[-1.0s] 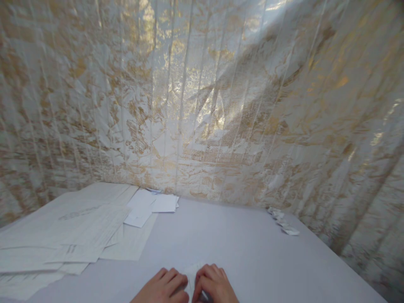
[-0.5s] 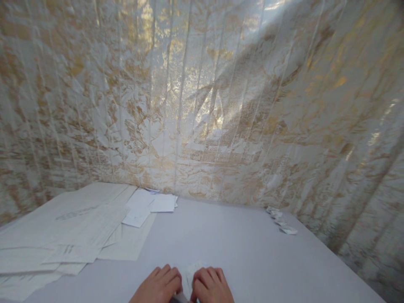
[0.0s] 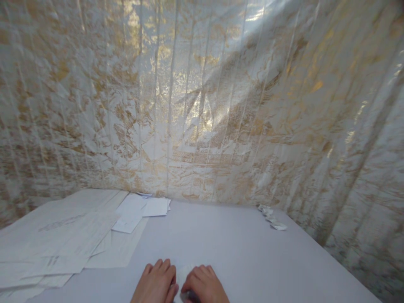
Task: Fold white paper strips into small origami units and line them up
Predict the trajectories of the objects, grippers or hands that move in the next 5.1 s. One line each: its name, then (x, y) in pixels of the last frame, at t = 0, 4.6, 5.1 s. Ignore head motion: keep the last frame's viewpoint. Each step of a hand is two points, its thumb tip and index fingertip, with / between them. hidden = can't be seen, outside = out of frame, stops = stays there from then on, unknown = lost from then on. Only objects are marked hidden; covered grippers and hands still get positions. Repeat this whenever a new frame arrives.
right hand: (176, 301)/(184, 292) outside/(186, 298) (192, 296)/(188, 288)

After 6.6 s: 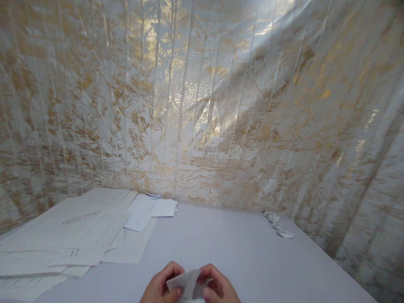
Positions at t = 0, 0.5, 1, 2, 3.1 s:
partly folded white paper strip: (188, 284) (194, 293) (194, 290) (194, 295) (189, 295)
right hand: (203, 300)/(194, 282) (200, 281)/(202, 289) (204, 294)/(203, 295) (206, 286)/(207, 287) (189, 301)/(188, 296)

